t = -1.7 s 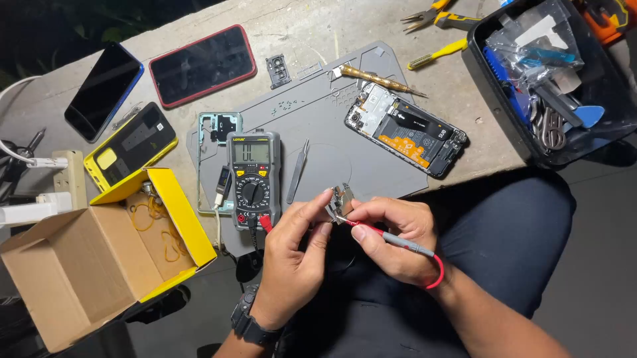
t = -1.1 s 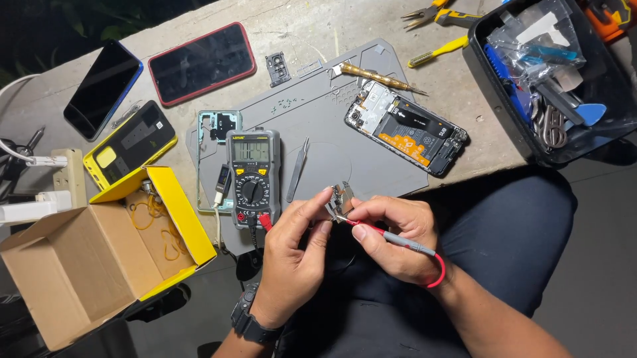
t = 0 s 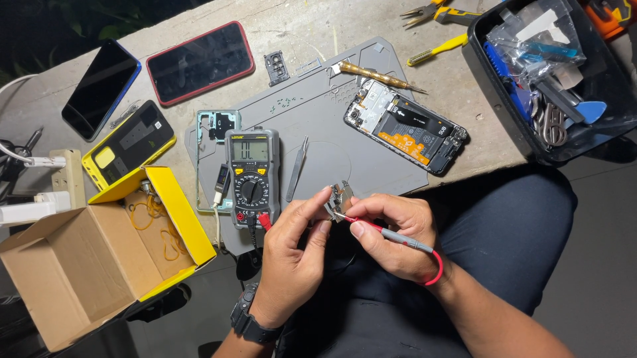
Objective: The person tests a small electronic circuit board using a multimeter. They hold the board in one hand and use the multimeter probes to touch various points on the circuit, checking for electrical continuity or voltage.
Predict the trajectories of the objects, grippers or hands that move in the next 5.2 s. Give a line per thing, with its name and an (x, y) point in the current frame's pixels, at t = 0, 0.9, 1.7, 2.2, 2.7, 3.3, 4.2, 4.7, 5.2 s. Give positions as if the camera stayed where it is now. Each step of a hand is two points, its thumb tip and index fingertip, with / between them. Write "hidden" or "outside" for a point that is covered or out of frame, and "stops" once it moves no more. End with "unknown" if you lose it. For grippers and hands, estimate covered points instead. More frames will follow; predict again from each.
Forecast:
red and grey multimeter probe: (388, 234) (388, 235) (405, 226) (412, 221) (410, 221) (401, 229) (392, 234) (390, 234) (397, 231)
right hand: (353, 225)/(349, 218) (352, 227)/(348, 220) (375, 218)/(366, 207) (388, 210)/(378, 198) (384, 213)/(377, 201) (371, 220)/(363, 209) (356, 225)/(352, 218) (355, 224)/(351, 218) (364, 221)/(358, 212)

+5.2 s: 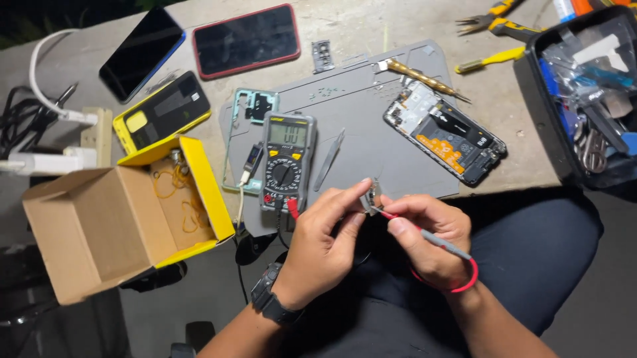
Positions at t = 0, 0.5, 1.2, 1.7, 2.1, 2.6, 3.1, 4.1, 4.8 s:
red and grey multimeter probe: (426, 235) (436, 230) (437, 228) (436, 230) (429, 232) (422, 237) (420, 235) (439, 229) (438, 227)
left hand: (359, 214)/(370, 183) (357, 216)/(371, 185) (358, 214)/(378, 184) (359, 213)/(374, 185) (357, 212)/(372, 184) (360, 212)/(372, 183) (360, 213)/(371, 184) (363, 211)/(383, 184) (361, 212)/(380, 186)
right hand: (392, 221)/(388, 211) (410, 218)/(403, 206) (415, 217)/(406, 204) (413, 217)/(406, 204) (401, 220)/(395, 210) (389, 221)/(384, 215) (386, 221)/(383, 213) (411, 215)/(406, 205) (413, 213)/(406, 203)

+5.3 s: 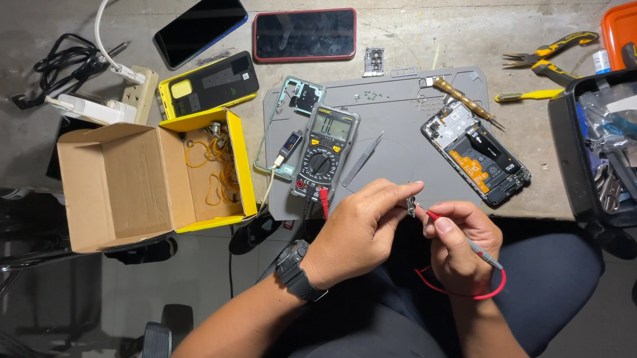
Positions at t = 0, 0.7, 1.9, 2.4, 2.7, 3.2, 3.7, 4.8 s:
red and grey multimeter probe: (464, 239) (453, 242) (445, 241) stops
right hand: (441, 221)/(435, 212) (426, 224)/(421, 214) (415, 223)/(413, 215) (416, 225)/(414, 218) stops

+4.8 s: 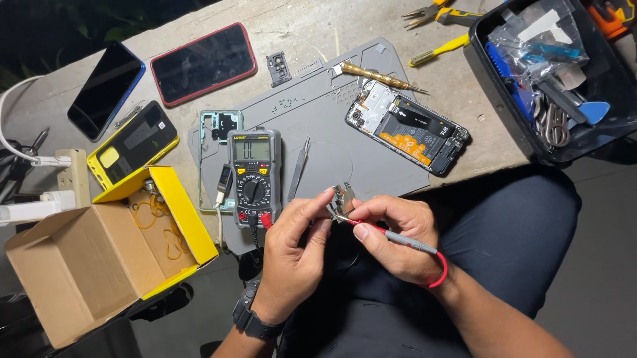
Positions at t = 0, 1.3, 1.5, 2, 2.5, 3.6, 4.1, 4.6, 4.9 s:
small circuit board: (340, 202) (339, 212) (342, 212) (342, 212) (342, 212) (343, 213) (340, 213) (334, 214) (332, 213)
red and grey multimeter probe: (391, 236) (406, 225) (407, 224) (406, 226) (408, 218) (406, 224) stops
left hand: (327, 219)/(333, 193) (330, 227)/(346, 192) (332, 226)/(348, 190) (332, 226)/(349, 190) (331, 225)/(349, 190) (333, 224)/(350, 190) (330, 221)/(346, 193) (324, 222)/(339, 193) (323, 219)/(336, 193)
right hand: (357, 227)/(352, 221) (387, 218)/(377, 208) (389, 216)/(378, 206) (390, 217)/(377, 210) (391, 221)/(384, 198) (390, 223)/(380, 210) (387, 224)/(377, 212) (381, 226)/(375, 214) (373, 226)/(370, 213)

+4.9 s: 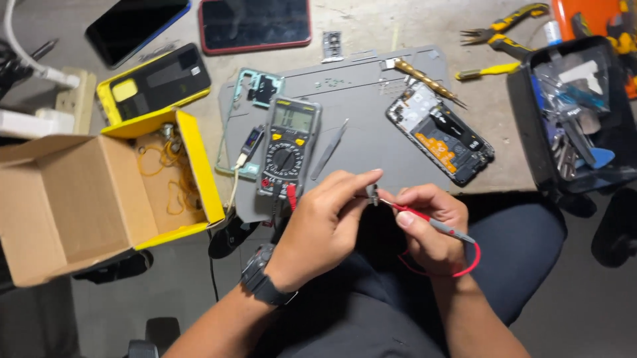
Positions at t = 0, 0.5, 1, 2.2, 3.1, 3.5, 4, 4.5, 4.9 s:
small circuit board: (373, 194) (382, 186) (387, 190) (380, 191) (380, 186) (378, 186) (376, 192) stops
red and grey multimeter probe: (431, 221) (419, 228) (432, 222) (430, 226) (419, 226) (417, 225) (428, 222) stops
left hand: (361, 198)/(382, 175) (363, 200)/(381, 173) (371, 198)/(395, 171) (369, 196)/(387, 172) (362, 197)/(380, 173) (361, 198)/(379, 172) (366, 199)/(384, 173) stops
right hand: (401, 216)/(400, 203) (385, 219)/(389, 209) (399, 214)/(401, 200) (398, 218)/(398, 206) (384, 218)/(386, 206) (382, 217)/(384, 205) (392, 209)/(393, 197) (401, 210)/(401, 198) (400, 211)/(401, 198)

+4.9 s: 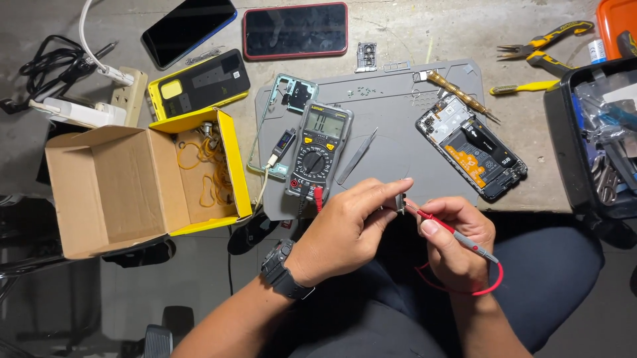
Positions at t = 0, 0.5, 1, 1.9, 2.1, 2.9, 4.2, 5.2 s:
red and grey multimeter probe: (455, 233) (454, 234) (452, 235) (440, 235) (439, 236) (439, 236) (448, 237) (459, 231)
right hand: (425, 223)/(426, 210) (422, 222)/(425, 208) (418, 221)/(419, 207) (407, 224)/(410, 210) (407, 224)/(410, 211) (406, 224)/(408, 211) (413, 220)/(416, 206) (439, 223)/(434, 207)

